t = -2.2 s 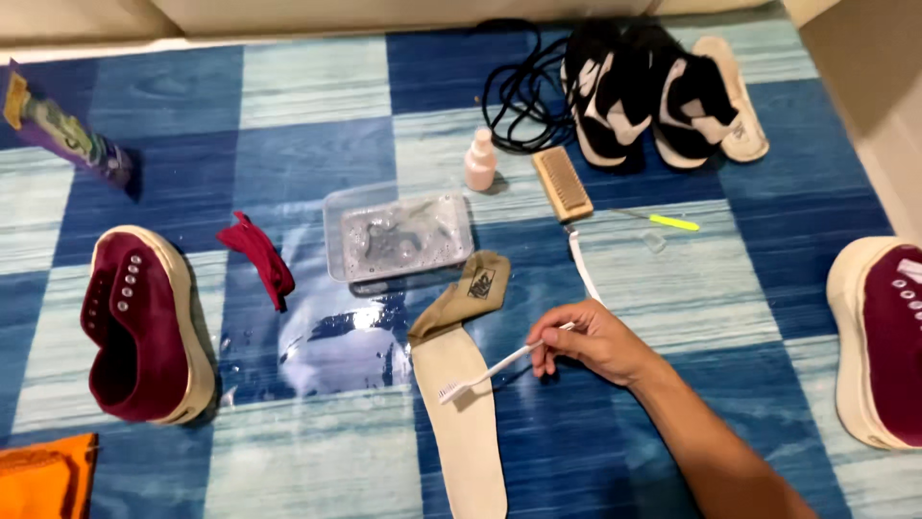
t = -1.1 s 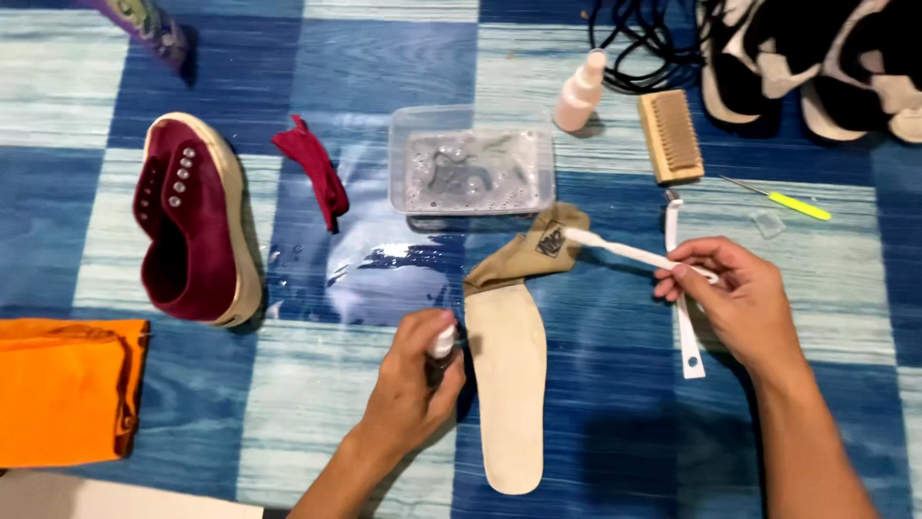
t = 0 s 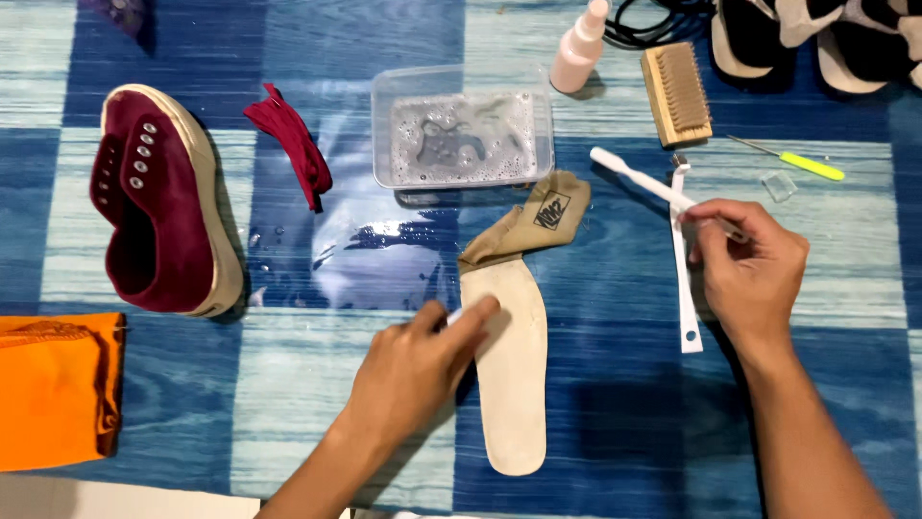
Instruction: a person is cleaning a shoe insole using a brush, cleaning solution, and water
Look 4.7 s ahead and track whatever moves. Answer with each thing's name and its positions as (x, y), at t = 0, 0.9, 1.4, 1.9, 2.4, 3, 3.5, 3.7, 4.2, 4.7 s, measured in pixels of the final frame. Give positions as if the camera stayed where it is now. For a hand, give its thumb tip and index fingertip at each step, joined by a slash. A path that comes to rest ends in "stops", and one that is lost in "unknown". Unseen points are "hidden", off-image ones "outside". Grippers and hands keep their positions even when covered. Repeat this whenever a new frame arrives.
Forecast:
white toothbrush: (666, 192) (650, 204) (641, 202) (608, 214) stops
long white brush with dark bristles: (681, 259) (681, 259) (681, 259) (681, 259) (721, 250) (807, 294) (672, 275) (650, 304) (592, 264) (604, 233)
dark spray bottle with white nozzle: (451, 326) (440, 351) (438, 295) (401, 293) (357, 254) (376, 248) stops
left hand: (480, 337)/(485, 298) (440, 366)/(486, 323) (433, 319)/(482, 265) (439, 277)/(439, 239) (388, 246)/(327, 182) (490, 295)/(479, 281) (487, 299)/(482, 265) (489, 304)/(469, 256) (493, 312)/(464, 250) (498, 316)/(468, 249)
right hand: (703, 219)/(690, 208) (691, 220)/(673, 216) (685, 221)/(667, 217) (647, 242)/(656, 230) (705, 232)/(705, 232) (732, 284)/(701, 271) (650, 283)/(612, 286) (597, 304)/(581, 296) (546, 267)/(533, 273) (546, 252)/(529, 257)

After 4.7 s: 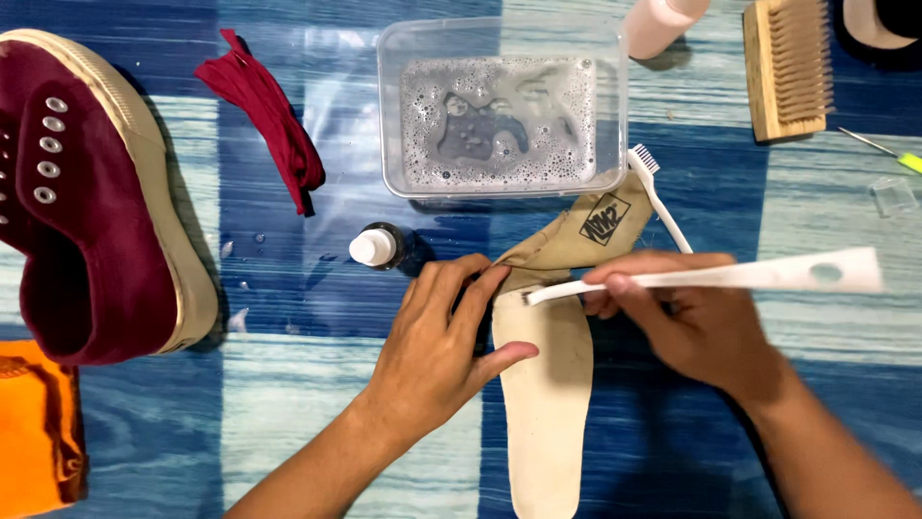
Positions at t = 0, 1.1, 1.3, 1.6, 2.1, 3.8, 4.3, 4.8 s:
long white brush with dark bristles: (699, 277) (707, 273) (708, 275) (697, 277) (662, 262) outside (820, 391) (692, 389)
cream insole with peeling tan lining: (545, 342) (550, 348) (550, 348) (550, 348) (550, 348) hidden (580, 340) (543, 352)
left hand: (539, 352)/(503, 266) (527, 359)/(527, 326) (523, 353)/(522, 334) (514, 343)/(511, 344) (508, 344)/(502, 346) unknown
right hand: (608, 283)/(581, 283) (641, 301)/(608, 312) (630, 310)/(599, 315) (616, 312)/(586, 318) (684, 246)/(665, 229) outside (709, 391)/(698, 362) (647, 375)/(602, 347)

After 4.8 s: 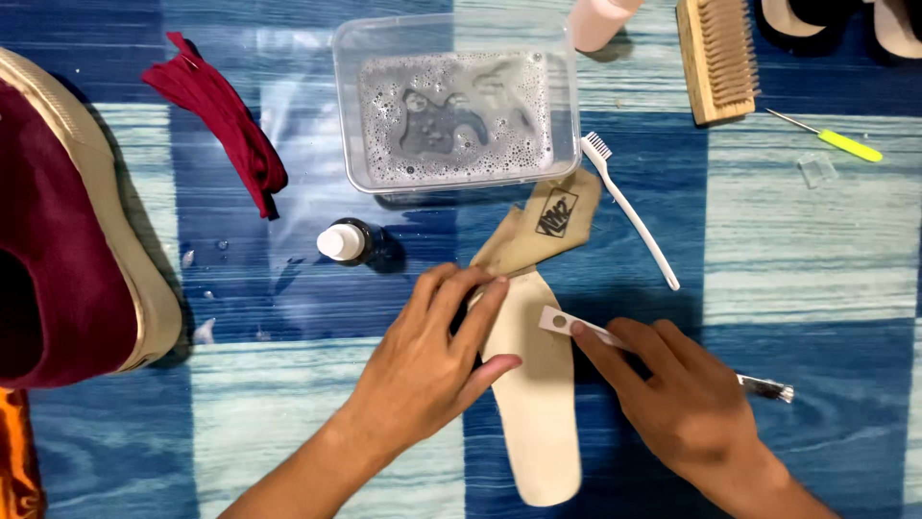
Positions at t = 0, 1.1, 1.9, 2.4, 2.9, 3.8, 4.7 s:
long white brush with dark bristles: (667, 360) (641, 384) (632, 373) (642, 369) (651, 360) (656, 359) (642, 374)
right hand: (625, 351)/(581, 328) (604, 387)/(580, 340) (595, 385)/(572, 336) (603, 380)/(577, 330) (612, 359)/(578, 319) (612, 358)/(575, 320) (596, 378)/(562, 334)

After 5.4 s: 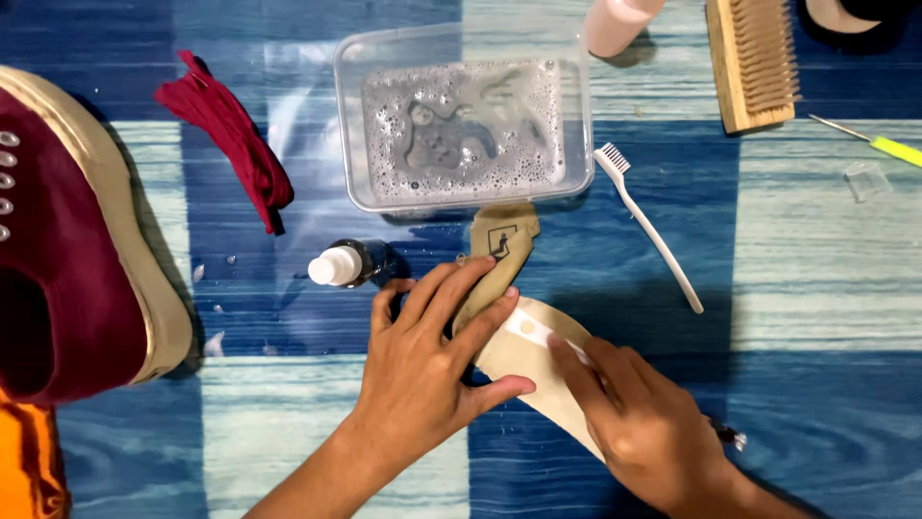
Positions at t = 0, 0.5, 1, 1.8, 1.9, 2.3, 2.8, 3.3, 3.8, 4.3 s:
long white brush with dark bristles: (627, 379) (625, 378) (632, 384) (638, 378) (642, 378) (661, 392) (660, 386) (626, 364) (631, 369) (692, 327)
left hand: (542, 385)/(515, 297) (541, 385)/(512, 298) (540, 385)/(511, 296) (540, 388)/(506, 292) (541, 389)/(506, 293) (483, 328)/(462, 284) (457, 322)/(459, 290) (507, 363)/(473, 315) (511, 364)/(470, 315) (491, 356)/(467, 307)
right hand: (588, 389)/(560, 349) (595, 388)/(554, 346) (588, 387)/(555, 347) (585, 389)/(555, 344) (592, 390)/(560, 345) (617, 394)/(577, 352) (621, 392)/(581, 352) (592, 367)/(549, 339) (582, 373)/(551, 337) (682, 330)/(635, 311)

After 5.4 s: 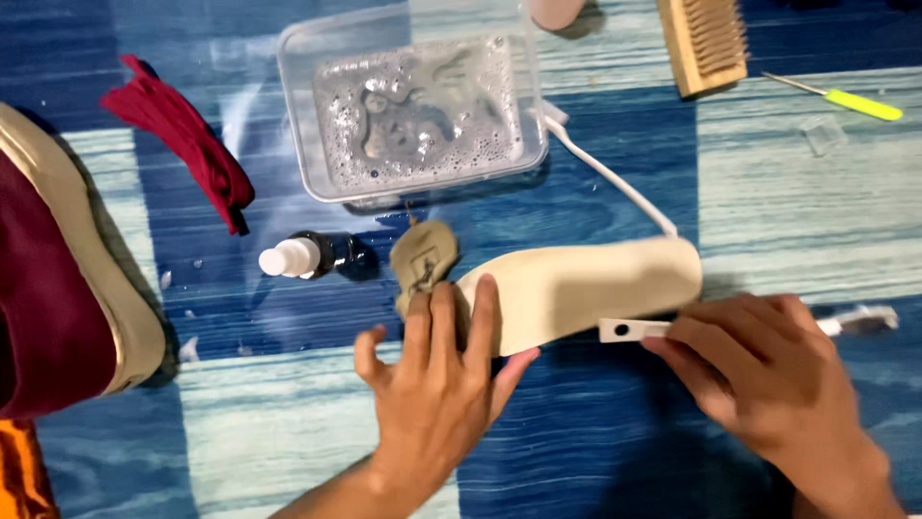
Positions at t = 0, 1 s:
long white brush with dark bristles: (749, 327) (680, 172)
cream insole with peeling tan lining: (530, 296) (528, 253)
left hand: (541, 349)/(491, 286) (578, 383)/(560, 302)
right hand: (655, 347)/(668, 343) (578, 234)/(616, 218)

